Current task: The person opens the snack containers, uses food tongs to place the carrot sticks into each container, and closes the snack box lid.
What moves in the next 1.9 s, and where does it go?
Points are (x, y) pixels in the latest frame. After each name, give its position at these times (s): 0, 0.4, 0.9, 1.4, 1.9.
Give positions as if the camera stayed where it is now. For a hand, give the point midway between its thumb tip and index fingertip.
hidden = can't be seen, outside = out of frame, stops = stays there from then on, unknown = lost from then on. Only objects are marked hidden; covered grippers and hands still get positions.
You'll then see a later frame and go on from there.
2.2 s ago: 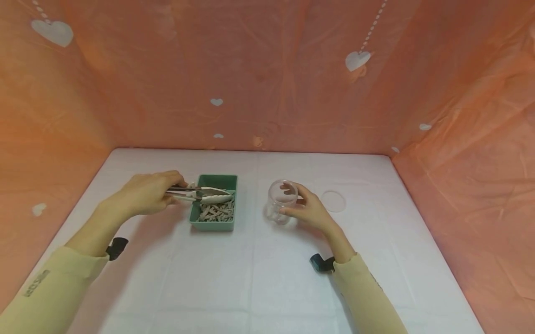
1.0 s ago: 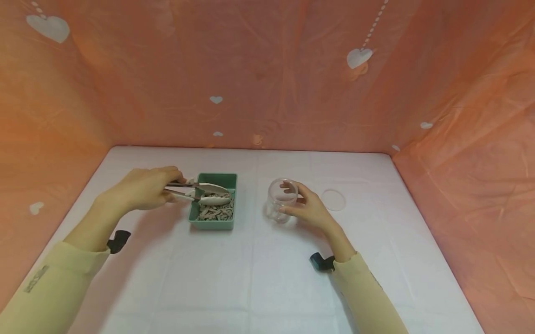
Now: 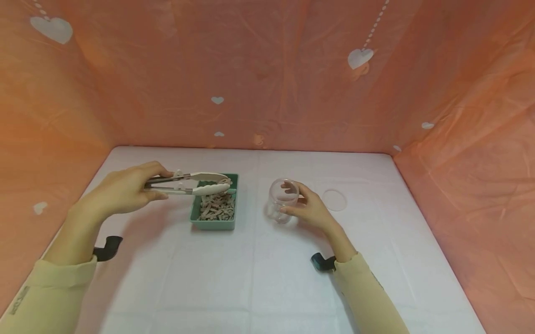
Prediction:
metal food tongs with white tips: (188, 184) (195, 177) (226, 172) (253, 180) (254, 183)
bunch of brownish carrot sticks: (224, 182) (233, 173) (267, 170) (287, 182) hidden
left hand: (167, 188) (172, 182) (204, 177) (231, 183) (232, 185)

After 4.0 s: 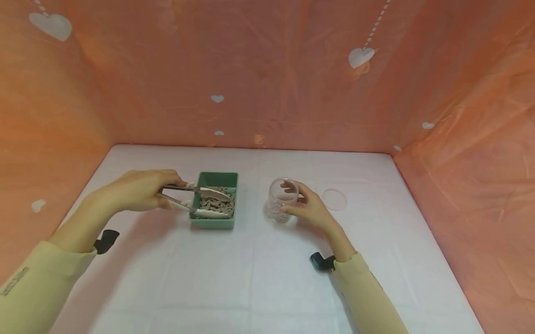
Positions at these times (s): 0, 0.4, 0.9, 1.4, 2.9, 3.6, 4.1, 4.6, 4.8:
metal food tongs with white tips: (196, 200) (197, 201) (196, 199) (196, 200) (198, 199) (195, 195) (192, 185) (207, 174) (220, 172)
bunch of brownish carrot sticks: hidden hidden hidden hidden hidden (225, 195) (226, 183) (243, 172) (258, 170)
left hand: (175, 199) (179, 201) (177, 199) (177, 200) (178, 200) (174, 197) (170, 188) (186, 179) (198, 177)

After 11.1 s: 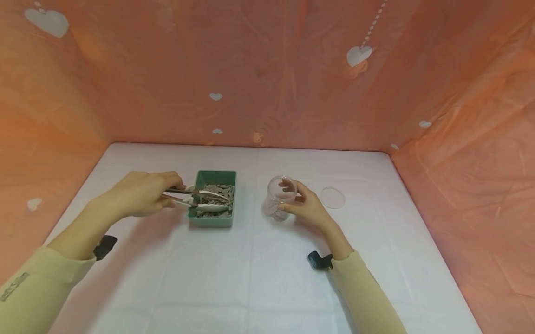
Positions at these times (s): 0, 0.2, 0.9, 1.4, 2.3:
metal food tongs with white tips: (196, 199) (196, 198) (190, 188) (193, 181) (248, 173)
bunch of brownish carrot sticks: (220, 202) (220, 202) (222, 190) (227, 182) (281, 175)
left hand: (177, 200) (176, 200) (168, 191) (171, 184) (225, 175)

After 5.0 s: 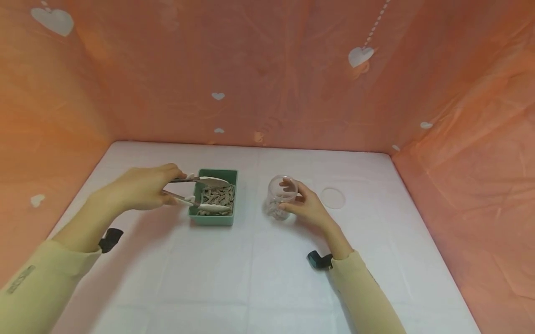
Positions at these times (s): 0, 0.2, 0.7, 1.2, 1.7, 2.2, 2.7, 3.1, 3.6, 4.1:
metal food tongs with white tips: (196, 192) (198, 193) (200, 192) (201, 194) (199, 195) (198, 195) (192, 192) (188, 186) (187, 185) (189, 179)
bunch of brownish carrot sticks: hidden hidden hidden hidden (224, 199) (224, 199) (224, 194) (224, 187) (225, 185) (229, 178)
left hand: (179, 192) (182, 191) (183, 191) (183, 193) (181, 194) (179, 195) (172, 192) (167, 189) (165, 187) (168, 181)

